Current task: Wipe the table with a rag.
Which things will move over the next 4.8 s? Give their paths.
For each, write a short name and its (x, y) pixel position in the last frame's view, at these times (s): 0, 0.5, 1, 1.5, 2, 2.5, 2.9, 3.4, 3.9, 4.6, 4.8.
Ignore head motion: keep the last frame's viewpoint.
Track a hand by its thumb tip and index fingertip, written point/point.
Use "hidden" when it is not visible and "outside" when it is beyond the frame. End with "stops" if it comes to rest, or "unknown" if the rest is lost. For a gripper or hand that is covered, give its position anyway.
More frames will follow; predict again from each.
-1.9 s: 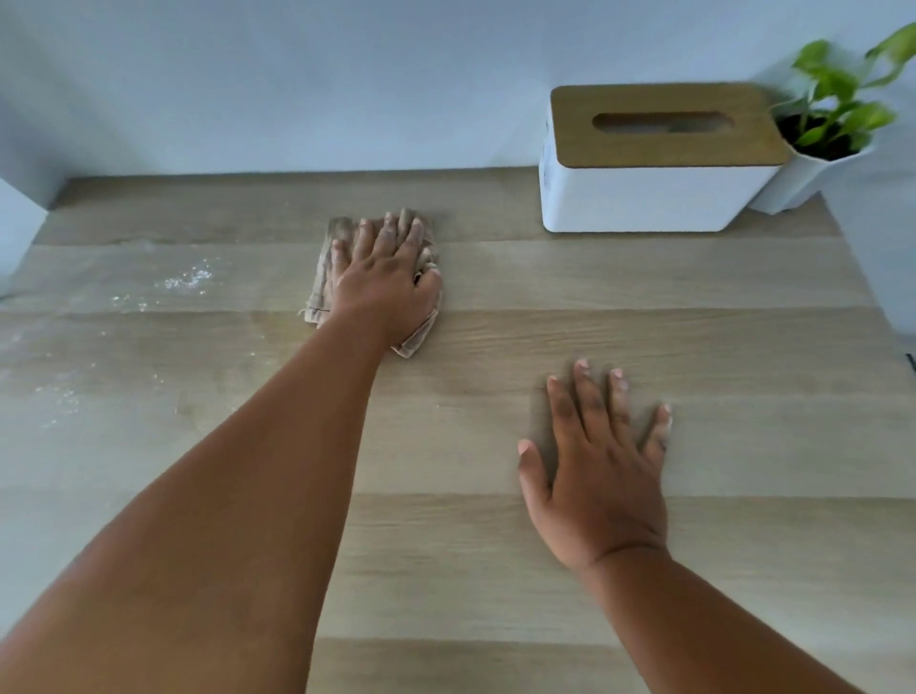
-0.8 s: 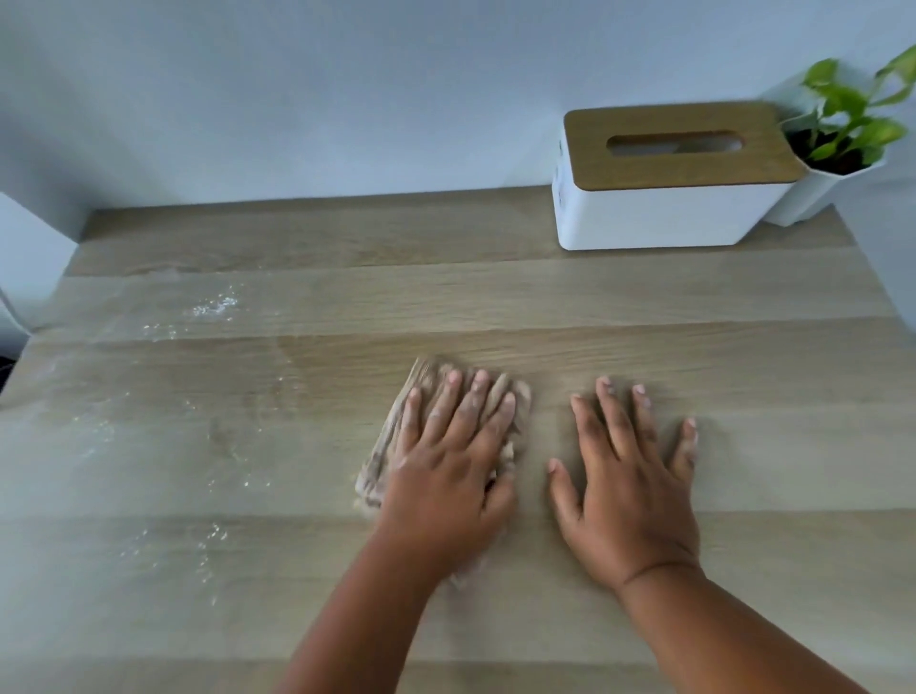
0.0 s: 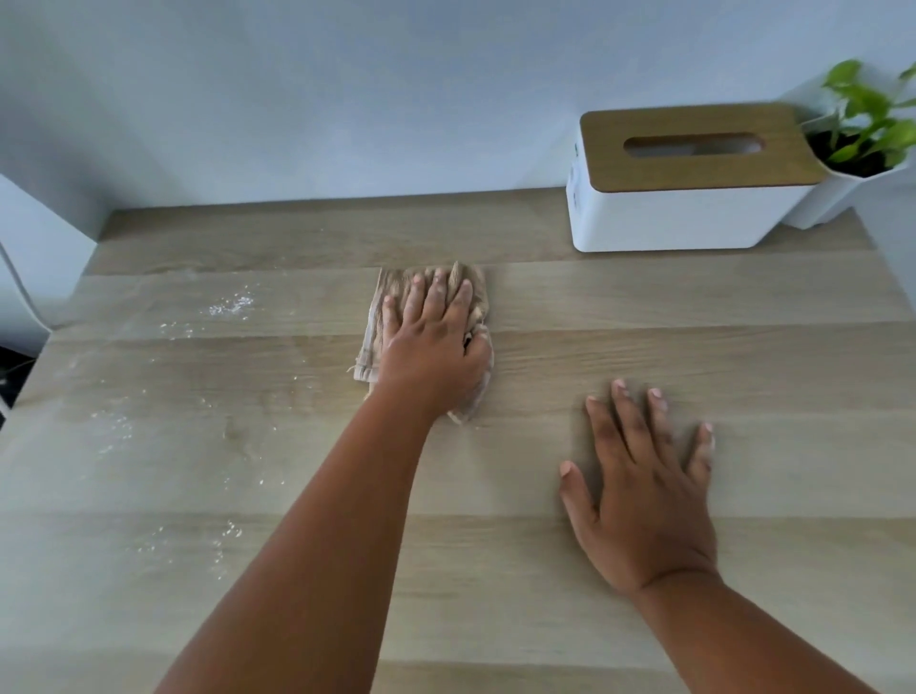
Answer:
beige folded rag: (425, 338) (409, 584) (438, 342) (435, 468) outside outside outside (146, 581) (81, 663) (184, 560) (265, 580)
left hand: (478, 331)/(462, 282) (489, 598)/(466, 508) (492, 335)/(472, 283) (500, 469)/(468, 399) outside/(379, 613) outside/(86, 629) (58, 624)/outside (232, 562)/(209, 489) (164, 653)/(160, 572) (207, 512)/(227, 464) (319, 577)/(326, 507)
right hand: (569, 465)/(594, 402) (570, 469)/(594, 407) (571, 463)/(595, 398) (572, 473)/(580, 420) (574, 498)/(543, 453) (389, 572)/(410, 513) (386, 555)/(421, 479) (391, 548)/(424, 470) stops

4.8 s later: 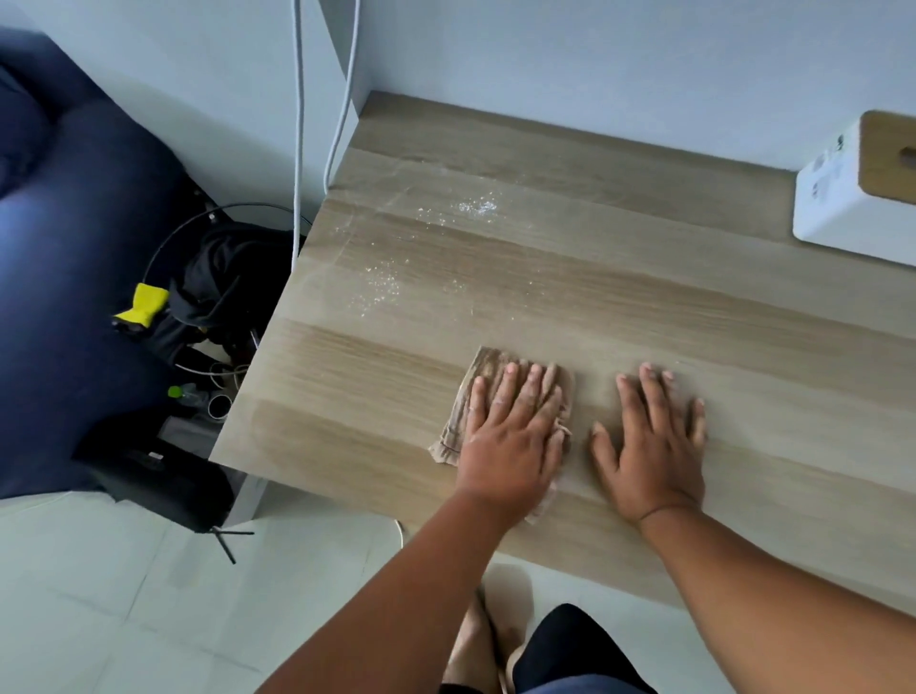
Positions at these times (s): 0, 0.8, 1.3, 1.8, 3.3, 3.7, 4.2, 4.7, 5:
beige folded rag: (505, 425) (465, 405) (412, 456) (320, 349) (481, 414) (463, 320) (489, 429) (507, 356) (457, 431)
left hand: (555, 433)/(554, 388) (525, 408)/(510, 353) (464, 476)/(462, 419) (364, 330)/(334, 291) (530, 442)/(536, 387) (517, 320)/(502, 274) (522, 465)/(549, 419) (552, 380)/(564, 332) (504, 452)/(515, 397)
right hand: (601, 428)/(628, 381) (610, 422)/(627, 381) (617, 426)/(629, 381) (610, 426)/(628, 381) (611, 427)/(628, 381) (612, 425)/(629, 380) (614, 428)/(633, 379) (615, 428)/(633, 379) (621, 432)/(633, 380)

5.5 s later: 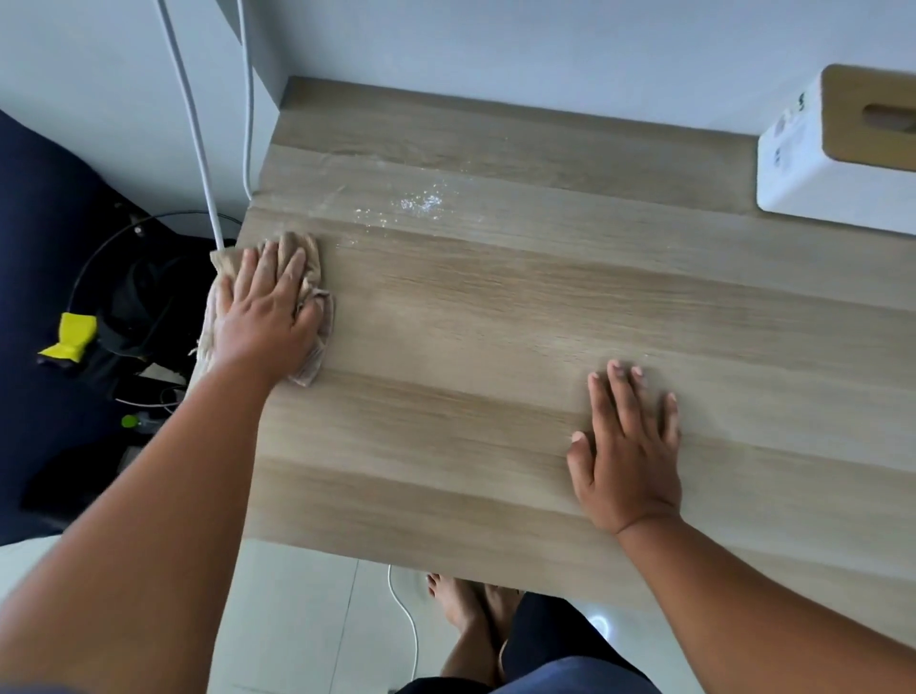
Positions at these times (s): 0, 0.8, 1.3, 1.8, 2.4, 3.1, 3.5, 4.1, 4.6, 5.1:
beige folded rag: (265, 310) (344, 446) (331, 424) (307, 253) (353, 211) (373, 263) (419, 232) (401, 300) (476, 211) (445, 321)
left hand: (313, 300)/(290, 252) (402, 444)/(378, 386) (395, 430)/(362, 363) (356, 238)/(315, 192) (391, 206)/(379, 163) (421, 252)/(389, 206) (463, 239)/(462, 191) (450, 293)/(419, 246) (528, 215)/(523, 165) (499, 328)/(481, 271)
right hand: (584, 435)/(601, 377) (578, 437)/(599, 379) (567, 432)/(596, 378) (573, 290)/(605, 252) (571, 278)/(605, 234) stops

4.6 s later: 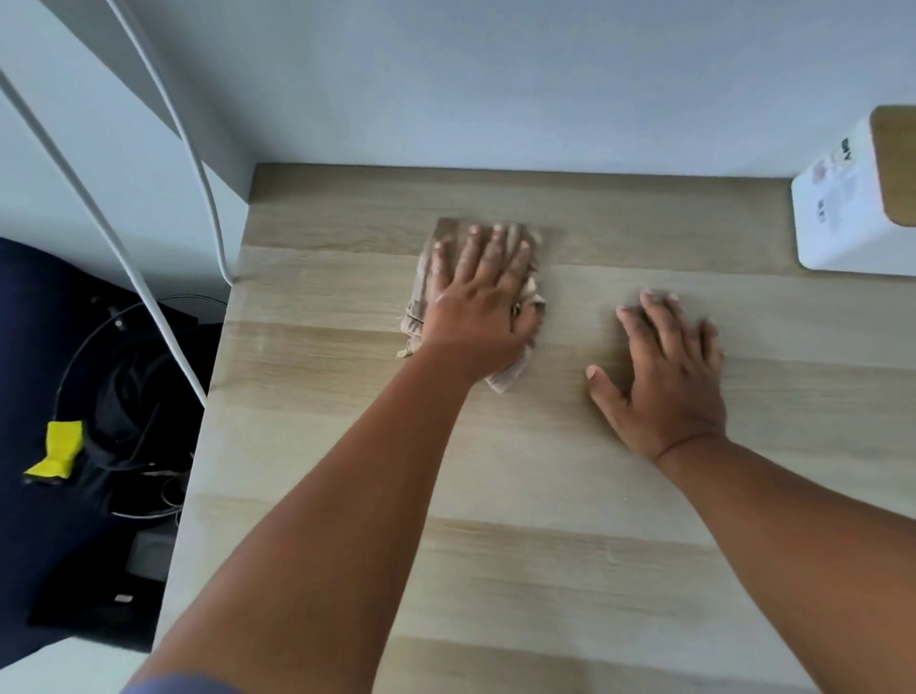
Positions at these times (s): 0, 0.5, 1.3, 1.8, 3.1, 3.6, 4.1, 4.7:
beige folded rag: (474, 301) (452, 438) (492, 311) (498, 377) (389, 239) (303, 319) (272, 527) (471, 671)
left hand: (534, 304)/(522, 244) (514, 441)/(487, 374) (550, 302)/(519, 252) (548, 391)/(543, 331) (438, 246)/(434, 194) (346, 317)/(328, 261) (319, 521)/(300, 451) (536, 669)/(494, 584)
right hand: (595, 368)/(631, 312) (595, 368)/(628, 313) (623, 353)/(628, 310) (620, 355)/(627, 312) (621, 355)/(629, 309) (621, 355)/(630, 309) (612, 364)/(625, 316) (758, 533)/(753, 469)

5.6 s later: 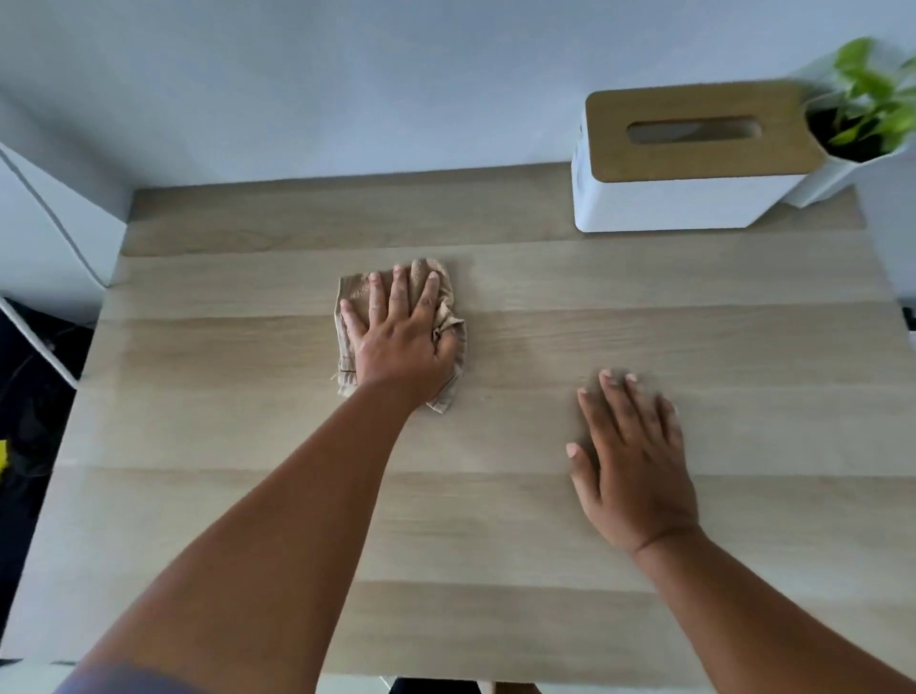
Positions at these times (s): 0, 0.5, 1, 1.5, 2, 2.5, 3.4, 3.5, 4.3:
beige folded rag: (401, 335) (410, 236) (442, 242) (498, 419) (551, 568) (655, 584) (606, 417) (597, 380) (645, 327)
left hand: (449, 328)/(429, 276) (460, 233)/(442, 190) (491, 235)/(474, 193) (557, 419)/(532, 359) (620, 575)/(578, 498) (685, 565)/(652, 485) (474, 414)/(439, 358) stops
right hand: (579, 445)/(592, 392) (578, 445)/(591, 391) (581, 441)/(594, 388) (591, 448)/(597, 396) (705, 584)/(702, 521) (732, 591)/(727, 525) (559, 404)/(571, 354) (556, 366)/(566, 318) (607, 322)/(626, 281)

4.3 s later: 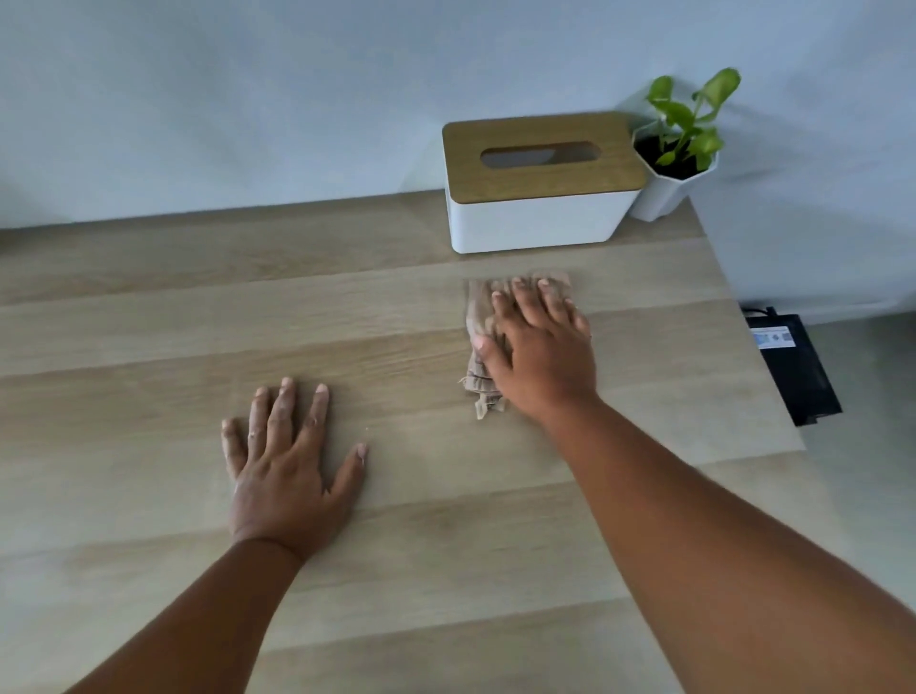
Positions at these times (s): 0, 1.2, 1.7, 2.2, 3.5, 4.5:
beige folded rag: (524, 341) (617, 421) (455, 522) (661, 546) (715, 595) (753, 548)
left hand: (356, 445)/(318, 389) (346, 445)/(320, 390) (343, 449)/(320, 391) (358, 447)/(320, 395) (462, 560)/(406, 494) (444, 567)/(410, 504)
right hand: (487, 338)/(503, 297) (576, 406)/(590, 363) (410, 529)/(417, 464) (627, 539)/(635, 474) (686, 604)/(674, 529) (647, 503)/(674, 446)

